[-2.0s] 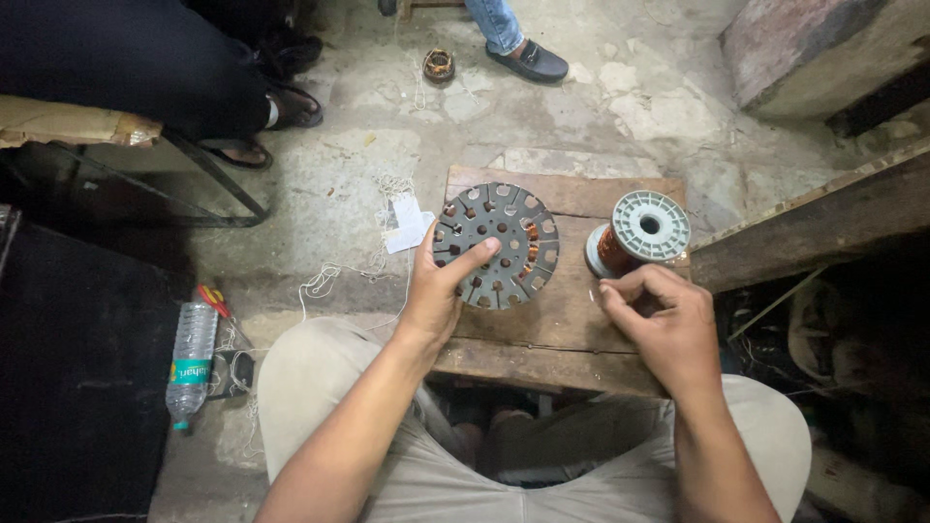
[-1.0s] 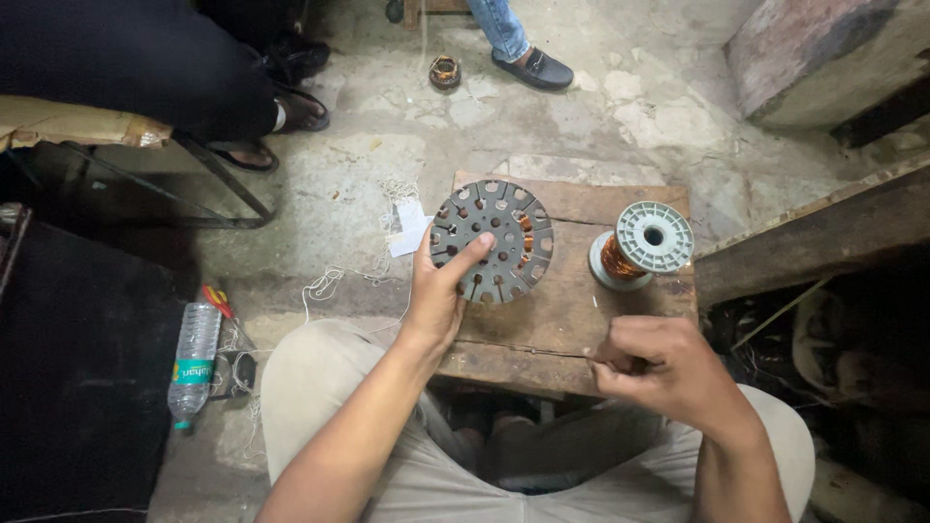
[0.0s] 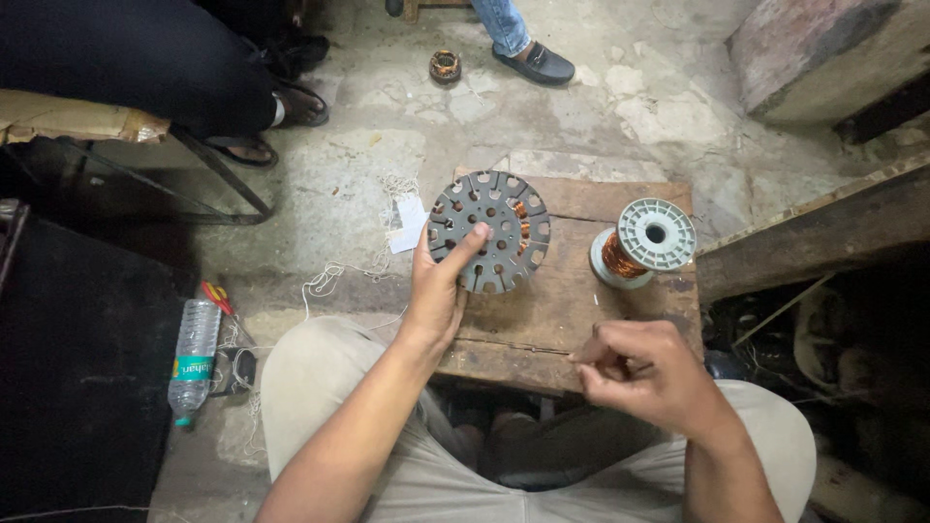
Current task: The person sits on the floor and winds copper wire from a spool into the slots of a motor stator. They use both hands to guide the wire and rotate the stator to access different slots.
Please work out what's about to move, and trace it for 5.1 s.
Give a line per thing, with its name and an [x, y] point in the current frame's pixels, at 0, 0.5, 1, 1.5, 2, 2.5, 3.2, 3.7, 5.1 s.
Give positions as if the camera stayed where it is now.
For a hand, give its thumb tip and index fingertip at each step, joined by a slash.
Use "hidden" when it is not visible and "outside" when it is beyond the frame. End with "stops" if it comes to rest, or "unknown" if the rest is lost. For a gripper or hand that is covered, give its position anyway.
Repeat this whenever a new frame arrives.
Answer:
round slotted metal motor stator: [488, 232] [483, 229] [496, 246] [516, 263] [511, 256] [503, 249] [486, 233] [502, 252] [514, 278]
grey spool of copper wire: [642, 244] [642, 244] [642, 244] [642, 244] [642, 244] [642, 244] [642, 244] [642, 244] [662, 114]
left hand: [481, 229]/[470, 202] [468, 228]/[462, 204] [489, 243]/[481, 216] [513, 263]/[504, 226] [508, 256]/[495, 218] [499, 250]/[486, 216] [475, 229]/[468, 204] [502, 246]/[489, 234] [646, 143]/[595, 56]
right hand: [584, 376]/[585, 365] [585, 348]/[602, 344] [562, 329]/[567, 274] [576, 303]/[574, 296] [582, 300]/[575, 296] [577, 320]/[578, 318] [573, 335]/[581, 339] [642, 471]/[634, 444] [716, 518]/[708, 493]

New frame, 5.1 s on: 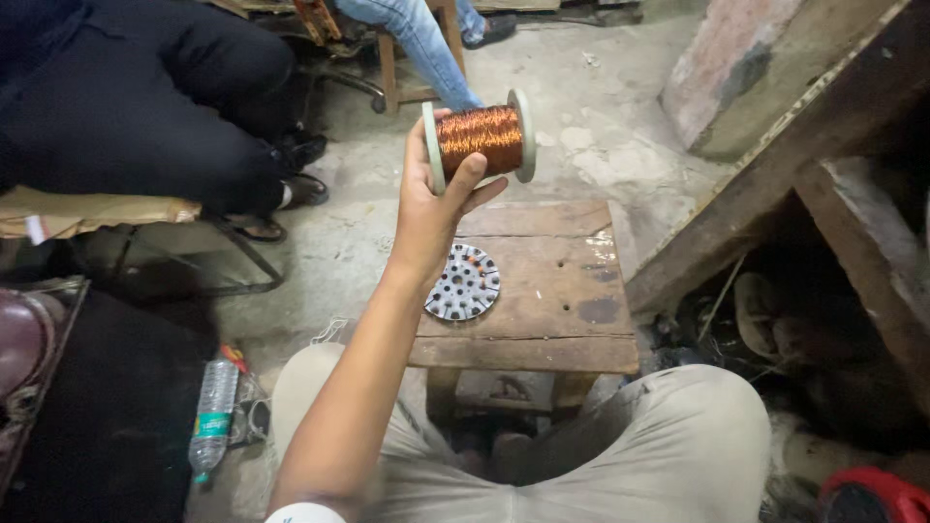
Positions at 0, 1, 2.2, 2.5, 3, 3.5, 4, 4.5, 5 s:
grey spool of copper wire: [480, 141] [475, 294] [511, 355] [550, 381] [538, 444] [528, 378] [504, 352] [541, 331] [553, 259]
left hand: [478, 159]/[450, 116] [494, 310]/[436, 261] [539, 395]/[522, 311] [540, 367]/[536, 318] [532, 458]/[554, 374] [567, 427]/[538, 345] [553, 385]/[525, 309] [532, 331]/[517, 285] [568, 305]/[588, 254]
right hand: [684, 492]/[675, 472] [545, 395]/[534, 404] [621, 365]/[610, 365] [533, 398]/[527, 385] [627, 324]/[610, 334] [668, 397]/[652, 408] [573, 438]/[560, 437] [526, 371]/[517, 359] [559, 312]/[555, 311]

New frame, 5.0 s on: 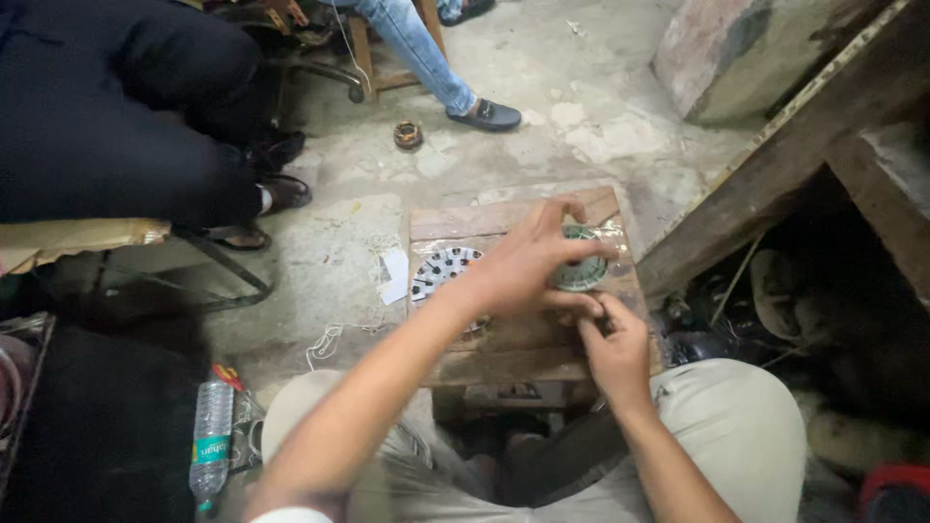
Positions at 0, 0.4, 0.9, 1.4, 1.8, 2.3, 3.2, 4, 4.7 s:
round slotted metal motor stator: [449, 283] [449, 283] [449, 283] [449, 283] [449, 283] [449, 283] [476, 313] [459, 313] [466, 321]
grey spool of copper wire: [575, 267] [577, 256] [589, 248] [578, 263] stops
left hand: [592, 314]/[612, 256] [554, 290]/[607, 260] [581, 271]/[622, 247] [511, 315]/[499, 265] [534, 339]/[512, 293] [544, 380]/[522, 323] [483, 324]/[464, 274] [490, 360]/[458, 266] [483, 373]/[457, 264]
right hand: [579, 315]/[574, 314] [579, 290]/[578, 276] [575, 299]/[585, 273] [575, 288]/[577, 273] [579, 292]/[577, 275] [591, 309]/[586, 295] [531, 347]/[530, 313] [524, 344]/[517, 322] [538, 337]/[534, 324]

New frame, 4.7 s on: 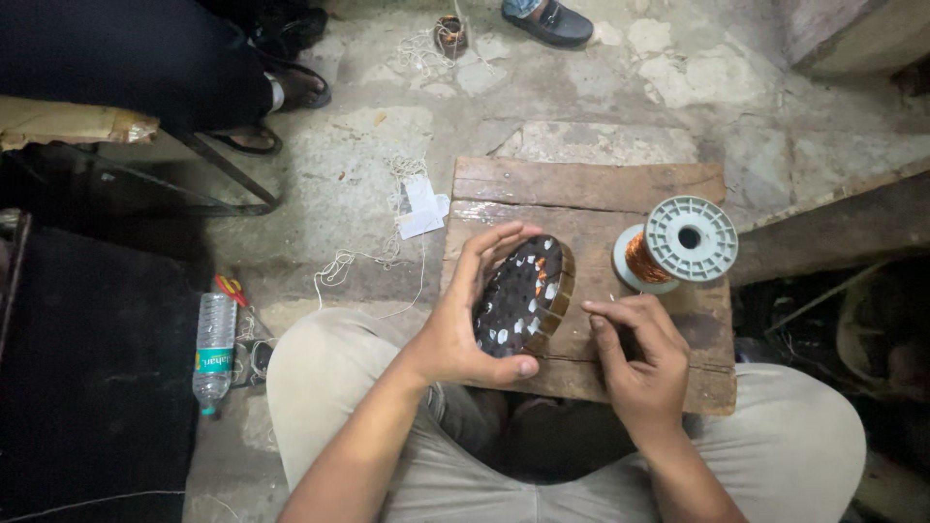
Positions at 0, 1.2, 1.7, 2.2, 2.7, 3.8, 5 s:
round slotted metal motor stator: [523, 296] [521, 308] [516, 305] [514, 302] [517, 304] [516, 303] [515, 321]
left hand: [539, 365]/[520, 222] [542, 361]/[537, 269] [542, 360]/[520, 252] [543, 355]/[506, 252] [547, 356]/[508, 262] [543, 346]/[511, 253] [526, 367]/[523, 269]
right hand: [595, 316]/[594, 301] [587, 338]/[587, 333] [607, 324]/[609, 322] [603, 324]/[605, 295] [589, 325]/[589, 315] [607, 336]/[609, 327] [639, 336]/[636, 328]

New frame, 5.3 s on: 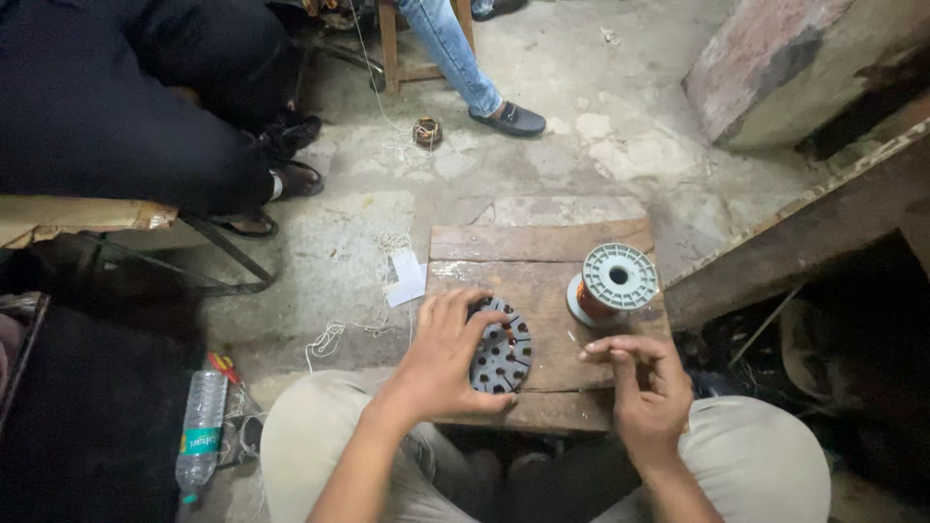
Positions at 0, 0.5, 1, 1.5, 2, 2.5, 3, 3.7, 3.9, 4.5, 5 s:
left hand: [506, 402]/[502, 316] [515, 413]/[508, 317] outside/[300, 463] outside/[348, 452] outside/[352, 442] outside/[328, 473] outside/[451, 422] [542, 416]/[528, 316] [552, 388]/[524, 293] [540, 397]/[519, 311] [529, 390]/[506, 301]
right hand: [616, 352]/[617, 344] [617, 363]/[612, 345] [663, 367]/[631, 347] [652, 362]/[624, 348] [643, 350]/[617, 340] [647, 351]/[616, 343] [666, 354]/[621, 339] [685, 364]/[625, 338] [688, 370]/[627, 341] [649, 325]/[629, 329] [634, 337]/[617, 326]

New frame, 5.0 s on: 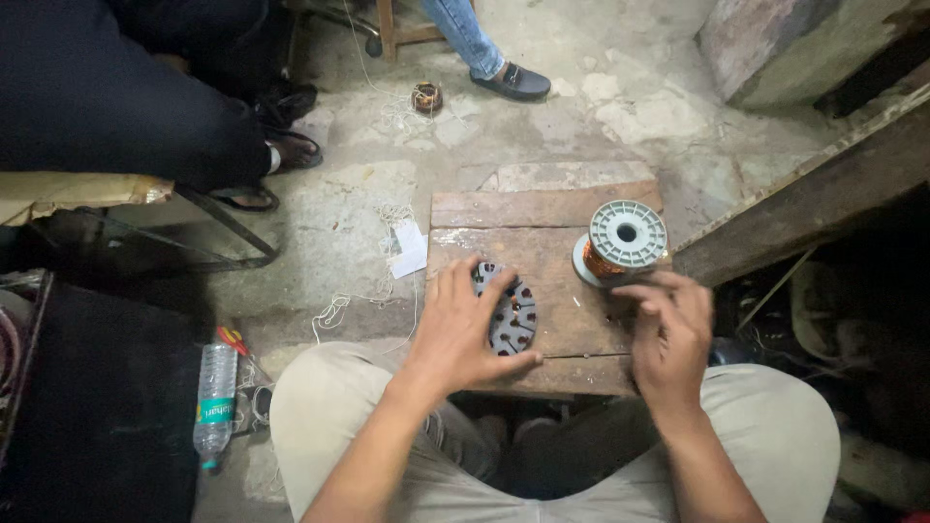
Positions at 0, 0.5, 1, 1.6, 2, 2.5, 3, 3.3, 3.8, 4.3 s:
round slotted metal motor stator: [491, 309] [494, 303] [493, 302] [499, 310] [495, 313] [497, 310] [504, 314] stops
left hand: [535, 359]/[510, 269] [529, 341]/[492, 259] [537, 344]/[488, 254] [531, 358]/[503, 267] [531, 353]/[494, 260] [531, 354]/[473, 252] [527, 359]/[500, 269] [534, 363]/[508, 282] stops
right hand: [644, 301]/[626, 291] [538, 336]/[537, 306] [551, 337]/[562, 314] [575, 313]/[586, 300] [565, 358]/[584, 339] [614, 340]/[627, 311] [618, 381]/[633, 303] [552, 353]/[554, 297] [569, 328]/[568, 316] [575, 338]/[577, 332]

